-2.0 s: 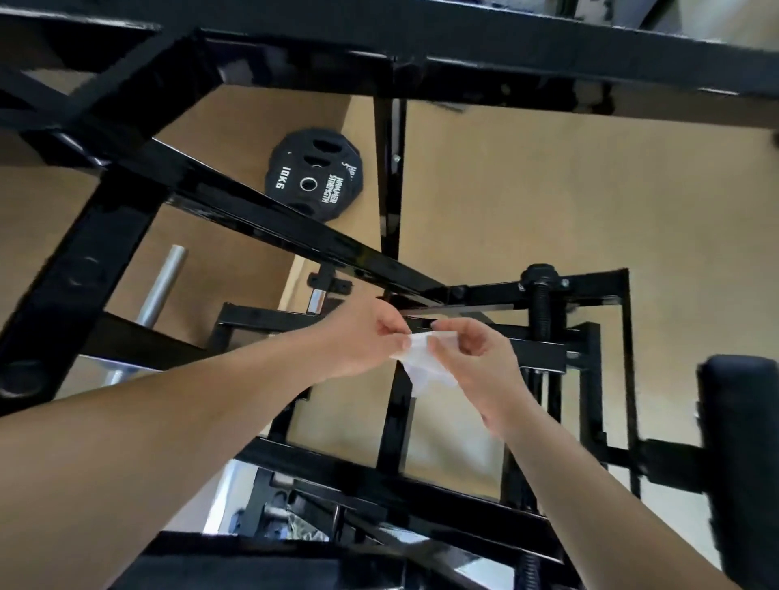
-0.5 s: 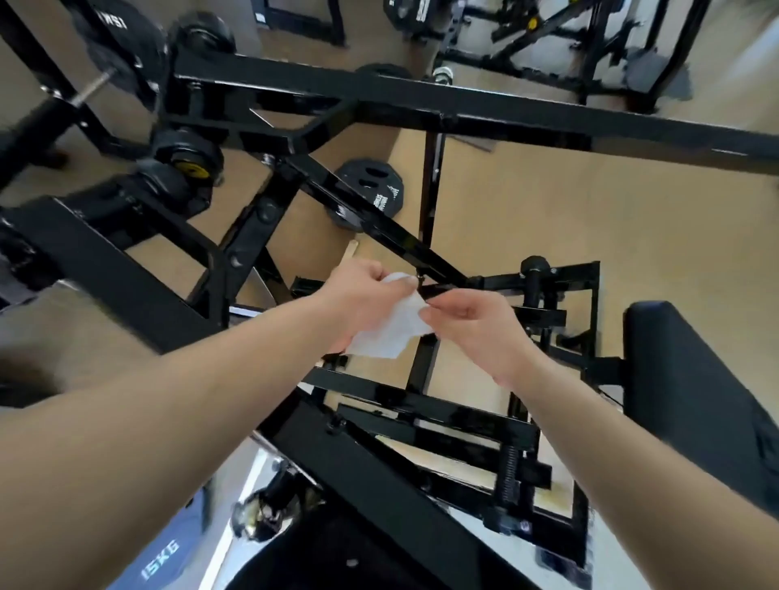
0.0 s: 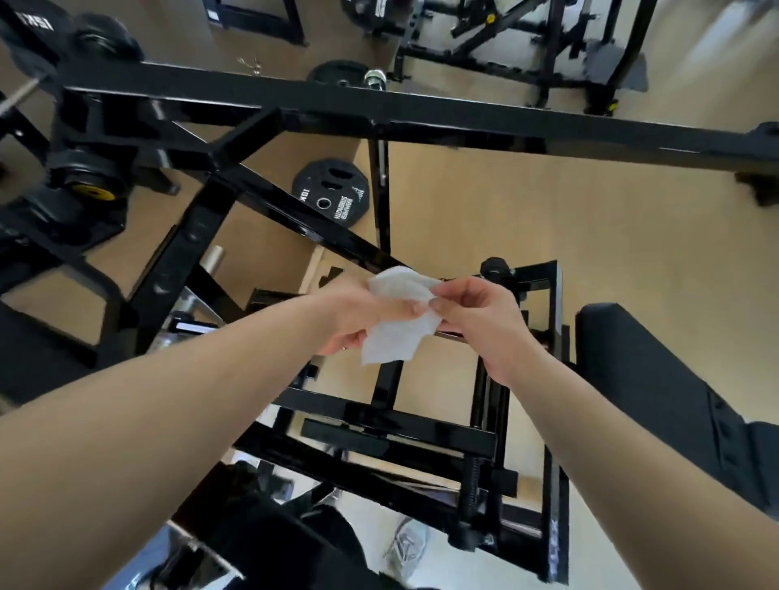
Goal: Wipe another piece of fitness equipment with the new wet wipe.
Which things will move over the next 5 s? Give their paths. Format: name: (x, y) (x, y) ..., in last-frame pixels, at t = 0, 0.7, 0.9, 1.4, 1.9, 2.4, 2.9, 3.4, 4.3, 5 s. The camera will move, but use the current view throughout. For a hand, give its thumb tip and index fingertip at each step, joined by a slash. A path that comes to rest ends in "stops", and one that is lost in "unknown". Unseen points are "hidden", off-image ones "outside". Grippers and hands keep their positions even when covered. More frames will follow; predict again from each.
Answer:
white wet wipe: (398, 315) (412, 285) (452, 301) (432, 313) (448, 315) (386, 307) (352, 305) (323, 300) (415, 307) (406, 312)
left hand: (432, 313)/(408, 306) (402, 283)/(409, 287) (458, 310)/(462, 291) (442, 310)/(447, 295) (490, 325)/(492, 304) (412, 313)/(406, 291) (359, 303)/(347, 288) (323, 297)/(303, 292) (431, 301)/(417, 285) (413, 318)/(412, 305)
right hand: (435, 306)/(434, 298) (484, 305)/(490, 303) (495, 303)/(491, 305) (491, 299)/(493, 288) (493, 294)/(491, 287) (414, 296)/(418, 307) (383, 291)/(391, 303) (374, 292)/(389, 298) (481, 292)/(484, 289) (464, 299)/(471, 293)

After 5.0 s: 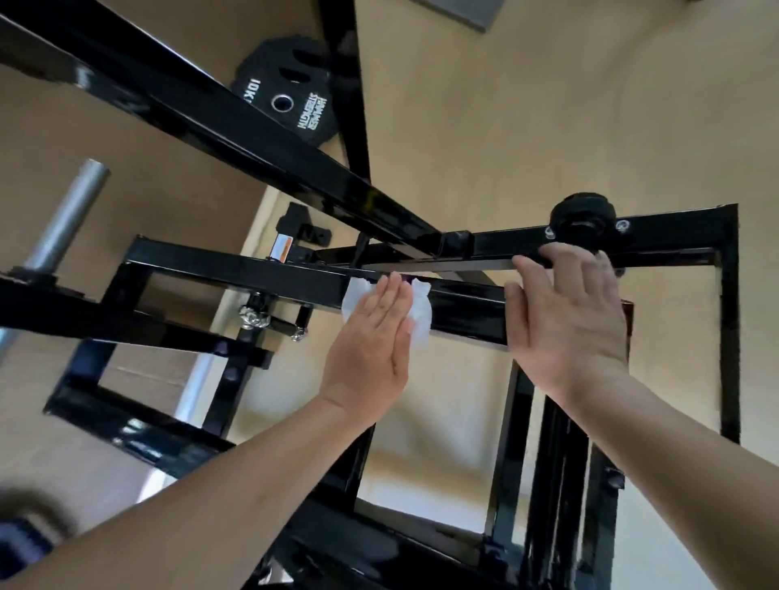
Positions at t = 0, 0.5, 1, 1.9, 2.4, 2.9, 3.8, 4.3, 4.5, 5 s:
white wet wipe: (389, 304) (376, 363) (371, 355) (370, 375) (364, 382) (352, 405) (371, 352) (406, 379) (447, 378) (546, 312)
left hand: (402, 320)/(403, 287) (367, 377)/(348, 352) (367, 366)/(346, 345) (395, 417)/(357, 374) (396, 415)/(359, 382) (407, 422)/(370, 383) (391, 385)/(365, 342) (421, 380)/(410, 344) (467, 384)/(462, 346) (542, 339)/(547, 292)
right hand: (516, 284)/(526, 268) (422, 288)/(441, 303) (422, 286)/(442, 301) (422, 287)/(443, 303) (423, 286)/(444, 301) (425, 286)/(446, 301) (424, 286)/(445, 302) (439, 284)/(436, 262) (599, 322)/(591, 300) (636, 315)/(604, 365)

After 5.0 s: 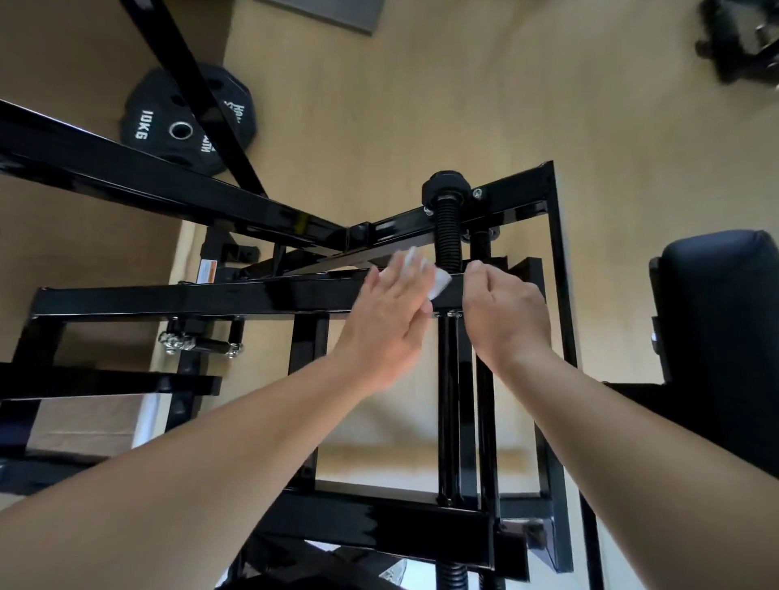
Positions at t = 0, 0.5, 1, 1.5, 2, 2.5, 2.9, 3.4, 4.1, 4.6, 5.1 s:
white wet wipe: (426, 276) (459, 342) (464, 391) (470, 528) (369, 536) (438, 500) outside hidden hidden outside outside
left hand: (425, 299)/(427, 260) (499, 423)/(491, 359) (496, 468)/(493, 425) outside/(499, 516) outside/(383, 515) (474, 537)/(456, 489) unknown
right hand: (486, 263)/(470, 308) (490, 255)/(472, 308) (531, 354)/(513, 333) (562, 439)/(556, 416) (462, 489)/(458, 429) (505, 510)/(481, 471) outside unknown

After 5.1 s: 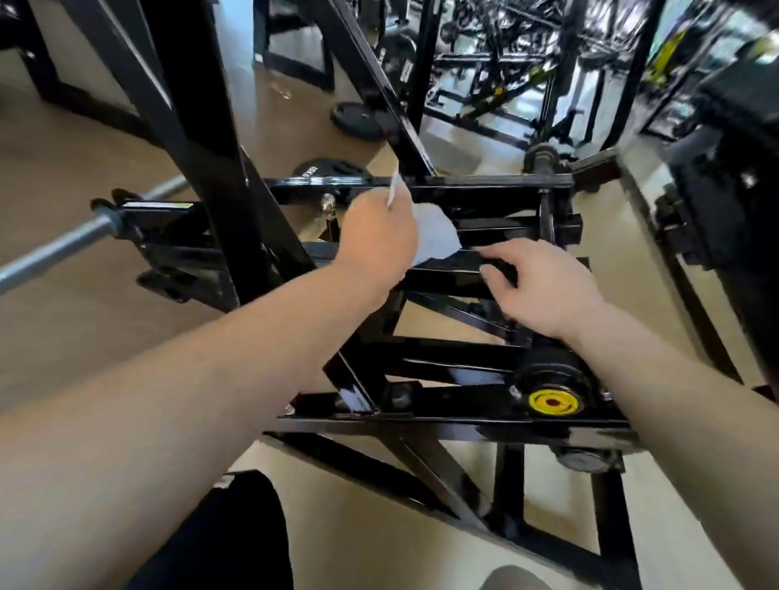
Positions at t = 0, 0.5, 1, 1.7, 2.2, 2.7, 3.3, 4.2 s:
white wet wipe: (425, 230) (457, 267) (435, 264) (403, 258) (382, 254) (405, 266) (444, 287) (492, 409)
left hand: (396, 179)/(410, 220) (473, 247)/(483, 246) (464, 259)/(466, 238) (364, 243)/(337, 241) (406, 240)/(390, 229) (547, 248)/(545, 239) (453, 300)/(460, 325) (516, 432)/(497, 378)
right hand: (484, 262)/(481, 261) (509, 238)/(516, 268) (482, 233)/(498, 259) (457, 239)/(494, 277) (491, 208)/(478, 207) (596, 248)/(582, 288) (505, 309)/(491, 312) (585, 355)/(588, 341)

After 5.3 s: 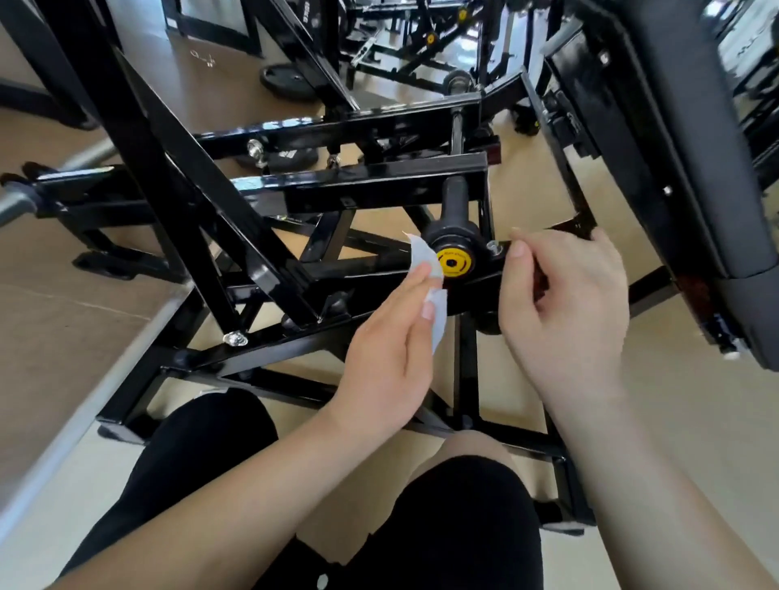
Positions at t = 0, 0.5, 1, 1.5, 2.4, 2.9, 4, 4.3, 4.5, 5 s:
white wet wipe: (427, 286) (477, 360) (563, 261) (555, 262) (410, 320) (390, 290) (302, 282) (275, 277) (255, 248) (217, 206)
left hand: (424, 307)/(435, 278) (459, 319)/(473, 314) (412, 264)/(418, 240) (420, 304)/(415, 262) (330, 340)/(353, 321) (282, 353)/(307, 348) (257, 355)/(259, 355) (226, 346)/(223, 319) (203, 331)/(196, 310) (203, 309)/(182, 281)
right hand: (526, 249)/(506, 251) (493, 335)/(493, 355) (508, 276)/(506, 268) (472, 289)/(526, 247) (368, 358)/(389, 309) (338, 334)/(356, 289) (295, 297)/(292, 289) (253, 296)/(271, 253) (244, 270)/(263, 223) (217, 224)/(220, 169)

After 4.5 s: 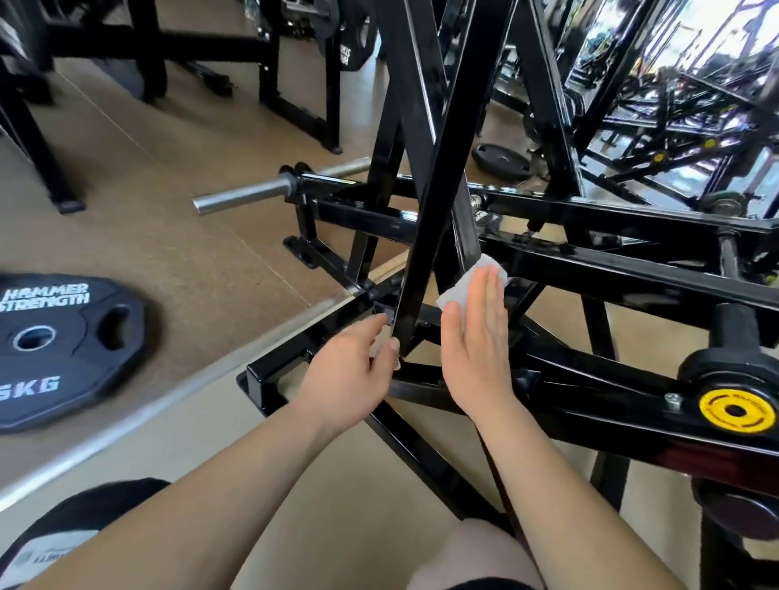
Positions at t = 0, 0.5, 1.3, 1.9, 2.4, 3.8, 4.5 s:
white wet wipe: (472, 285) (457, 235) (465, 273) (482, 298) (390, 399) (409, 255) (425, 273)
left hand: (392, 339)/(389, 317) (401, 319)/(391, 287) (375, 316)/(367, 284) (397, 332)/(401, 303) (388, 344)/(409, 372) (418, 259)/(422, 278) (438, 244)/(432, 248)
right hand: (455, 301)/(489, 265) (449, 250)/(476, 206) (443, 318)/(467, 273) (456, 342)/(472, 308) (386, 393)/(369, 380) (469, 293)/(463, 258) (463, 291)/(461, 255)

